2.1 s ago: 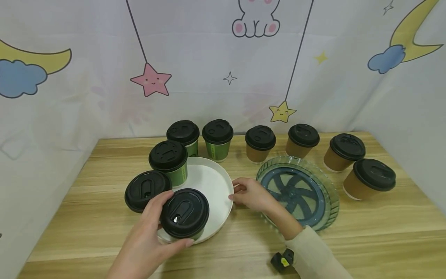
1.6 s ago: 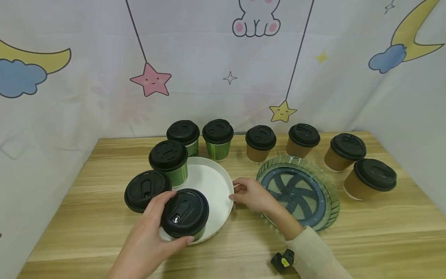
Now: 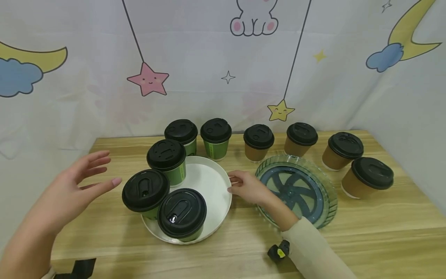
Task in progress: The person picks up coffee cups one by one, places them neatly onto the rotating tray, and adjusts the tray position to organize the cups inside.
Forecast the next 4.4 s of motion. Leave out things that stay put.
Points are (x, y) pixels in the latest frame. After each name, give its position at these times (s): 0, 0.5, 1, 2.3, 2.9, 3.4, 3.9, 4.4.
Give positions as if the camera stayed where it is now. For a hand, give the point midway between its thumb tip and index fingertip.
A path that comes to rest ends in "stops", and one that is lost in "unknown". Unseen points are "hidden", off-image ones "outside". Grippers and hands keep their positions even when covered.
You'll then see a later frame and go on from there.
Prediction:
green cup with black lid: (182, 215) (174, 216) (170, 216) (158, 209) (151, 203) (148, 202) (143, 193) (148, 192)
green cup with black lid: (167, 162) (174, 160) (175, 160) (183, 157) (189, 156) (192, 157) (200, 159) (202, 160)
green cup with black lid: (146, 194) (145, 187) (145, 185) (147, 173) (151, 166) (154, 165) (162, 160) (166, 160)

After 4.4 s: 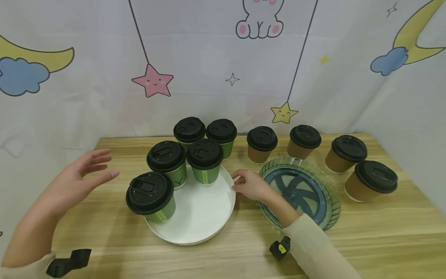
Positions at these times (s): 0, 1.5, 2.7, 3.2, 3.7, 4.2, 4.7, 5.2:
left hand: (113, 158) (182, 93) (189, 109) (191, 116) (190, 120) stops

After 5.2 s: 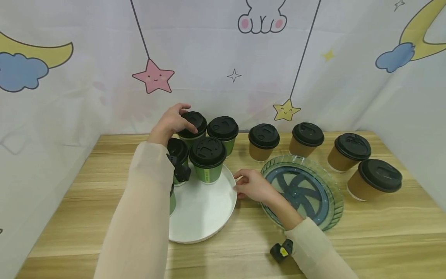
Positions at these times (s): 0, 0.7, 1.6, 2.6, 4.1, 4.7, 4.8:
green cup with black lid: (192, 129) (190, 112) (187, 109) (187, 164) (197, 202) (194, 206) (193, 206)
left hand: (190, 118) (186, 94) (181, 89) (183, 148) (197, 190) (193, 194) (192, 195)

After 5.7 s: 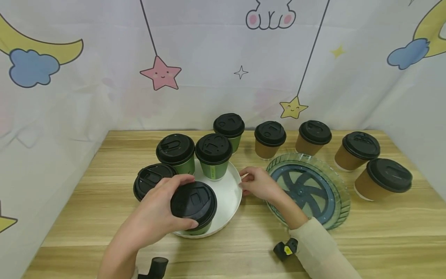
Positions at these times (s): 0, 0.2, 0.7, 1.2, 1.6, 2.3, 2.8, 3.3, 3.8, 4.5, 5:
green cup with black lid: (153, 184) (153, 184) (153, 184) (153, 184) (157, 188) (157, 178) (160, 170) (163, 164) (167, 160) (172, 158) (169, 153)
green cup with black lid: (194, 208) (193, 208) (192, 208) (192, 208) (190, 208) (179, 207) (172, 204) (167, 201) (163, 197) (161, 192) (150, 189)
green cup with black lid: (214, 156) (214, 156) (214, 156) (214, 156) (216, 158) (221, 162) (225, 167) (226, 171) (227, 175) (227, 179) (229, 180)
green cup with black lid: (176, 155) (176, 155) (176, 155) (176, 155) (178, 155) (187, 153) (194, 152) (198, 151) (203, 152) (208, 152) (215, 147)
left hand: (193, 199) (193, 198) (187, 191) (145, 157) (127, 151) (121, 152) (121, 152) (125, 152) (135, 146) (182, 129) (213, 102)

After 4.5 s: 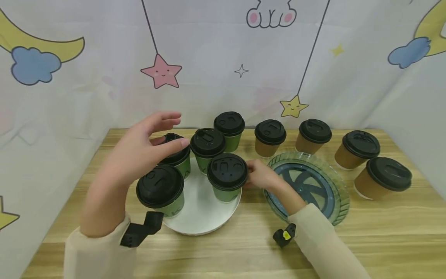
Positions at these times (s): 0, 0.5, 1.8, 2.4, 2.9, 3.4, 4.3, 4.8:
white round rotating tray: (198, 192) (198, 193) (202, 194) (209, 196) (211, 198) (218, 209) stops
green cup with black lid: (162, 190) (152, 184) stops
green cup with black lid: (208, 150) (216, 144) stops
left hand: (183, 127) (214, 100) (234, 96) (236, 105) (235, 112) (235, 112) (233, 118) (232, 117)

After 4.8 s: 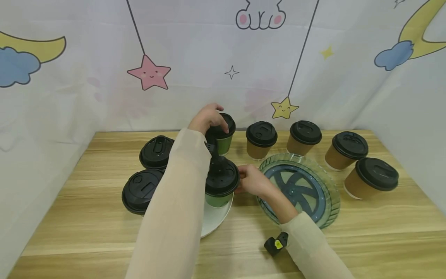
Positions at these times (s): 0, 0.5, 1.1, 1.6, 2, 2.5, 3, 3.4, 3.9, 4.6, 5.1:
white round rotating tray: (208, 214) (201, 204) (190, 198) stops
green cup with black lid: (221, 133) (226, 117) (223, 107) (208, 117) (194, 128) (178, 152) (169, 178) (171, 196) (188, 206) (194, 208) (193, 212)
left hand: (223, 120) (226, 102) (223, 88) (205, 98) (192, 109) (176, 133) (163, 163) (172, 183) (188, 197) (194, 200) (193, 202)

